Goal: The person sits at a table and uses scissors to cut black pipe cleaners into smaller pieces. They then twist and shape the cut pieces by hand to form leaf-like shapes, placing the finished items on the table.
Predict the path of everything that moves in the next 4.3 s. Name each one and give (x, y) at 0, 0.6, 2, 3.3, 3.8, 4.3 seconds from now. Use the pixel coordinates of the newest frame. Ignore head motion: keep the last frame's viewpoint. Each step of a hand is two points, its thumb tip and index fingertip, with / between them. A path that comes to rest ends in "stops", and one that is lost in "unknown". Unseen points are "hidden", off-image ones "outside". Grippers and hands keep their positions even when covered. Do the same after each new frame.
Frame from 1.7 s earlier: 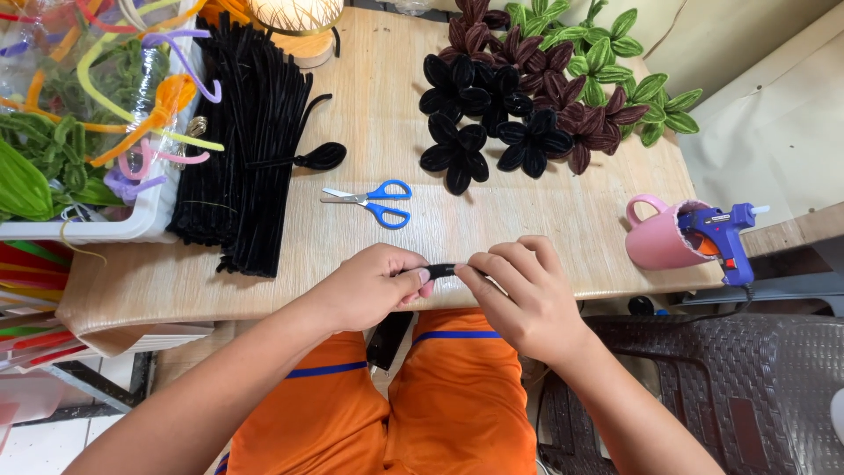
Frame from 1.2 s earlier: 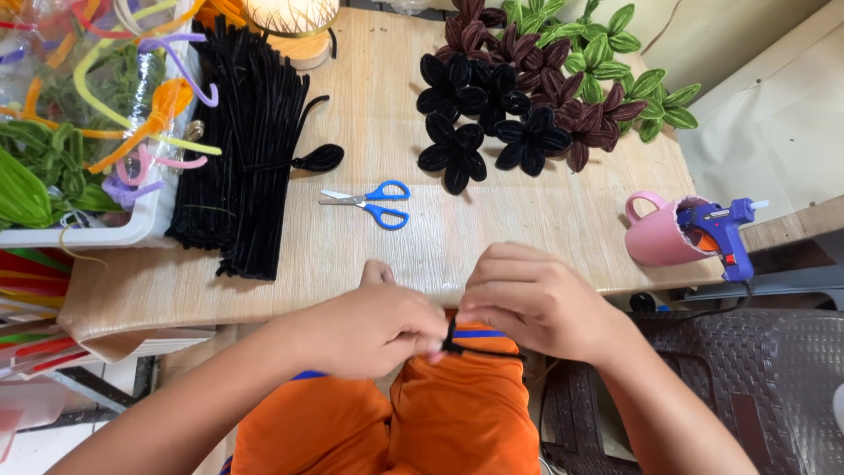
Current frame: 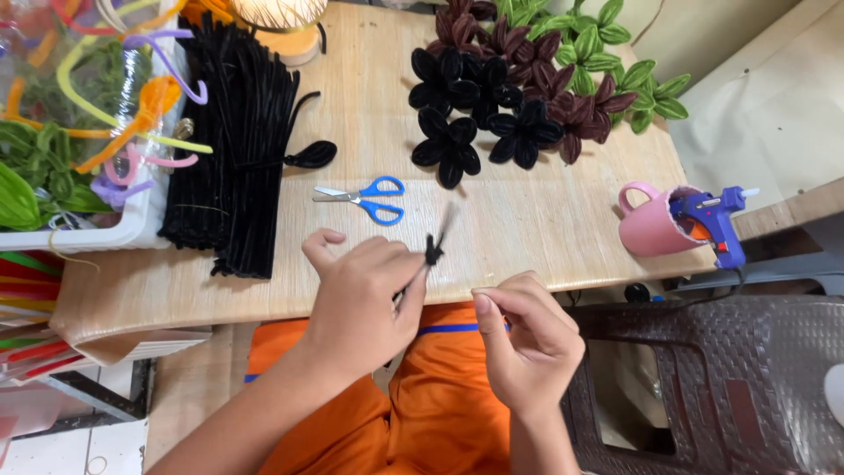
black pipe cleaner leaf with long stem: (429, 261) (444, 319) (457, 360) (440, 286) (429, 282) (447, 297)
left hand: (414, 267)/(407, 302) (447, 316)/(450, 348) (473, 364)/(449, 394) (462, 311)/(465, 290) (440, 296)/(448, 327) (442, 309)/(446, 340)
right hand: (480, 294)/(476, 298) (490, 333)/(477, 326) (480, 363)/(479, 354) (473, 312)/(483, 308) (491, 300)/(485, 313) (445, 295)/(441, 291)

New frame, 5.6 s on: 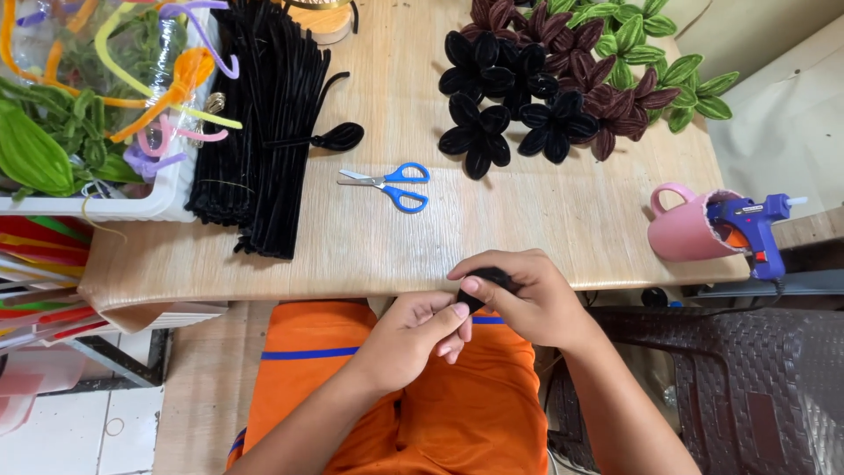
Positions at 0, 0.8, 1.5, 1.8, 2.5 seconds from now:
black pipe cleaner leaf with long stem: (483, 286) (484, 260) (503, 172) stops
left hand: (465, 305)/(464, 342) (461, 278)/(477, 310) (458, 298)/(438, 249) (461, 302)/(441, 251) (323, 452)/(248, 357)
right hand: (465, 284)/(453, 279) (476, 253)/(464, 245) (452, 326)/(438, 302) (450, 312)/(447, 317) (544, 375)/(548, 349)

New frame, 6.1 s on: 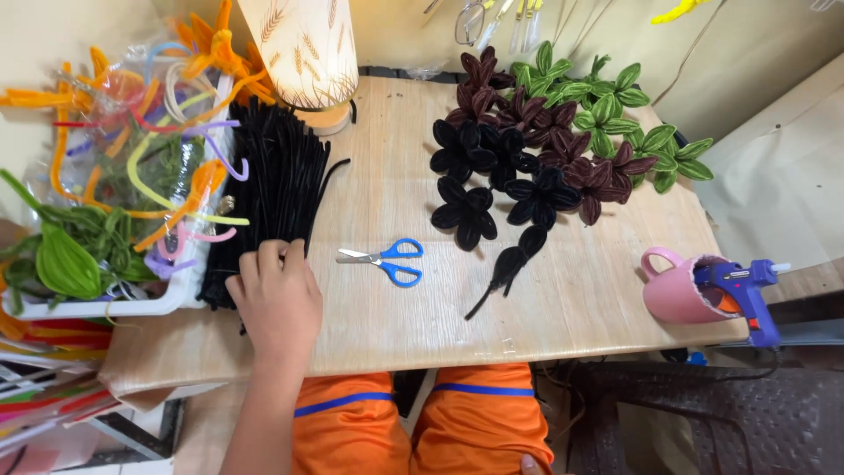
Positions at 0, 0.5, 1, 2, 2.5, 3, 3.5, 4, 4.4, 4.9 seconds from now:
pair of black pipe cleaners: hidden hidden hidden (307, 223) (289, 230) (287, 232) (288, 236) (291, 232) (297, 231) (291, 254)
left hand: (295, 259)/(303, 248) (281, 267)/(283, 249) (280, 272)/(273, 260) (308, 259)/(299, 240) (290, 258)/(290, 247) (285, 260)/(287, 248) (282, 258)/(284, 250) (286, 258)/(287, 249) (288, 260)/(290, 249) (296, 277)/(293, 275)

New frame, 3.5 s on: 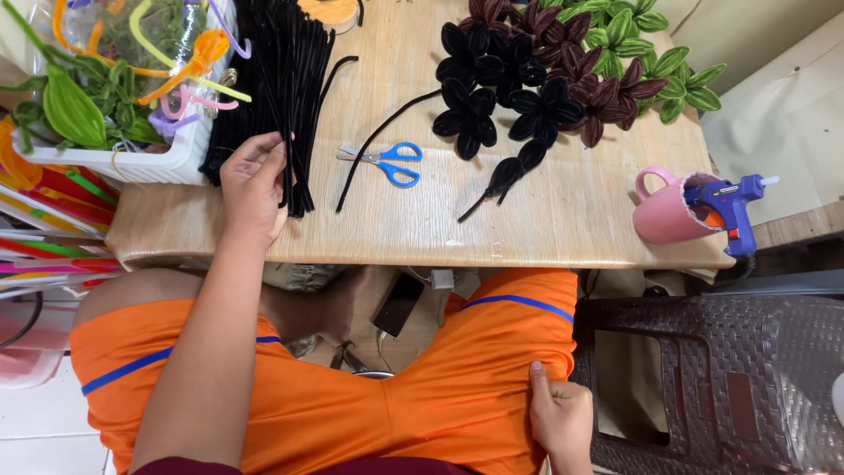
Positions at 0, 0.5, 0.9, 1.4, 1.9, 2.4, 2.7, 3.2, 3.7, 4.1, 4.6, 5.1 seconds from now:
black pipe cleaner: hidden hidden hidden hidden (397, 132) (418, 137) (419, 122) (421, 128) (420, 197) (443, 202) (444, 225) (458, 217)
black pipe cleaner with bent tip: hidden hidden hidden hidden (391, 149) (408, 144) (396, 125) (352, 106) stops
pair of black pipe cleaners: (289, 125) (292, 121) (298, 121) (291, 135) (326, 148) (358, 149) (334, 135) (302, 112) stops
left hand: (282, 144)/(284, 137) (286, 145)/(287, 137) (288, 146)/(290, 136) (295, 156)/(292, 152) (408, 152)/(403, 146) (423, 154)/(425, 148) (400, 127)/(414, 133) (375, 111)/(359, 114) (399, 131)/(421, 139) (458, 136)/(474, 156) (448, 173)/(464, 195) (450, 184)/(468, 204)
right hand: (535, 365)/(561, 417) (537, 359)/(559, 411) (537, 413)/(547, 462) (508, 374)/(509, 395) (421, 165)/(428, 119) (418, 166)/(409, 151) (455, 163)/(441, 148) (460, 175)/(453, 158) (442, 162)/(434, 197) (441, 164)/(447, 198) (456, 151)/(445, 144) (456, 133)/(448, 122)

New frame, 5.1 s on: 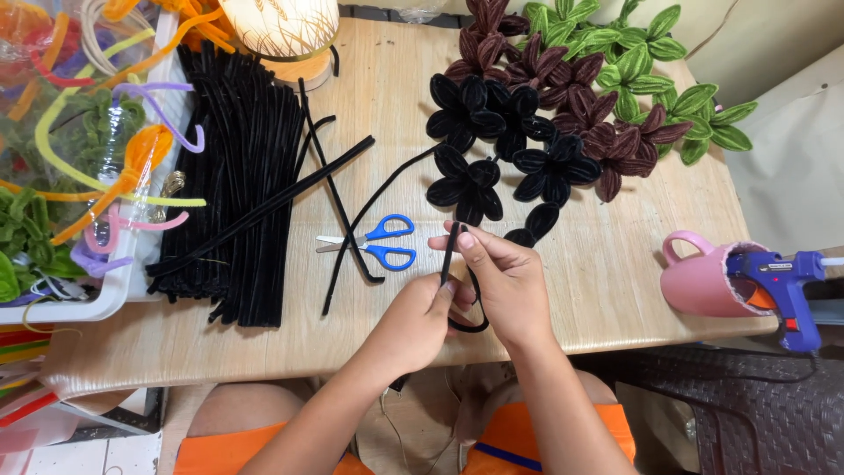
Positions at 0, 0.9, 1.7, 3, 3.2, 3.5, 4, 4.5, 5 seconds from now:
blue-handled scissors: (369, 243) (369, 243) (369, 243) (419, 293) (407, 294) (388, 301) (401, 280) (400, 299) (415, 266)
black pipe cleaner: (464, 327) (459, 340) (436, 257) (364, 192) (360, 195) (354, 195) (381, 218) (361, 215) (360, 214)
left hand: (451, 278)/(473, 298) (461, 262)/(481, 291) (437, 270)/(433, 300) (371, 199)/(376, 204) (371, 199)/(369, 211) (367, 202)/(365, 214) (405, 235)/(402, 248) (378, 224)/(379, 240) (377, 224)/(376, 236)
right hand: (456, 235)/(445, 218) (486, 237)/(474, 238) (447, 199)/(426, 201) (412, 335)/(431, 298) (406, 336)/(419, 303) (402, 343)/(404, 309) (410, 329)/(410, 290) (397, 324)/(412, 316) (439, 283)/(447, 271)

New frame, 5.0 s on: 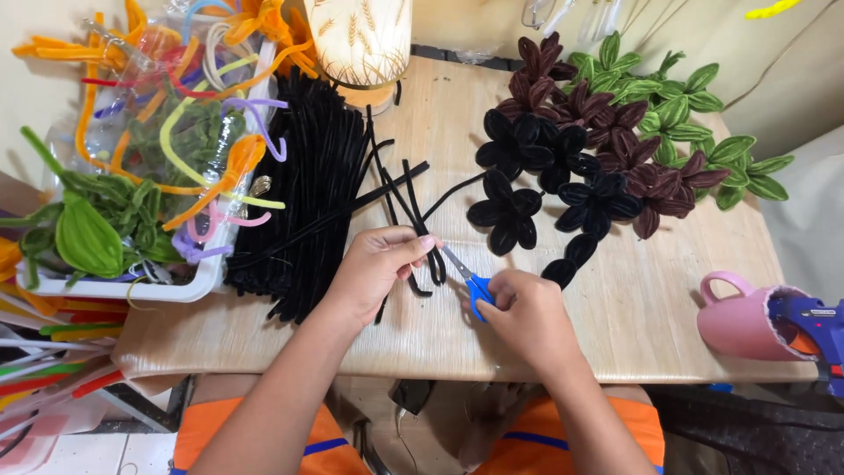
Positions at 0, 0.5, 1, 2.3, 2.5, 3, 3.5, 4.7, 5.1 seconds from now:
blue-handled scissors: (472, 281) (483, 295) stops
black pipe cleaner: (421, 230) (448, 249) (460, 253) (475, 270) (481, 276) (483, 263) (464, 263) (461, 257) (454, 261)
left hand: (436, 240)/(433, 251) (460, 264)/(458, 274) (459, 265)/(461, 275) (462, 291)/(450, 312) (465, 267)/(463, 295) (477, 280)/(475, 298) (436, 247)/(456, 259) (457, 288)/(449, 300) (460, 298)/(449, 301)
right hand: (481, 304)/(489, 292) (466, 295)/(455, 277) (490, 253)/(476, 250) (475, 256)/(466, 264) (488, 252)/(475, 254) (487, 250)/(481, 250) (468, 269)/(471, 252) (469, 256)/(464, 258) (459, 262)/(452, 265)

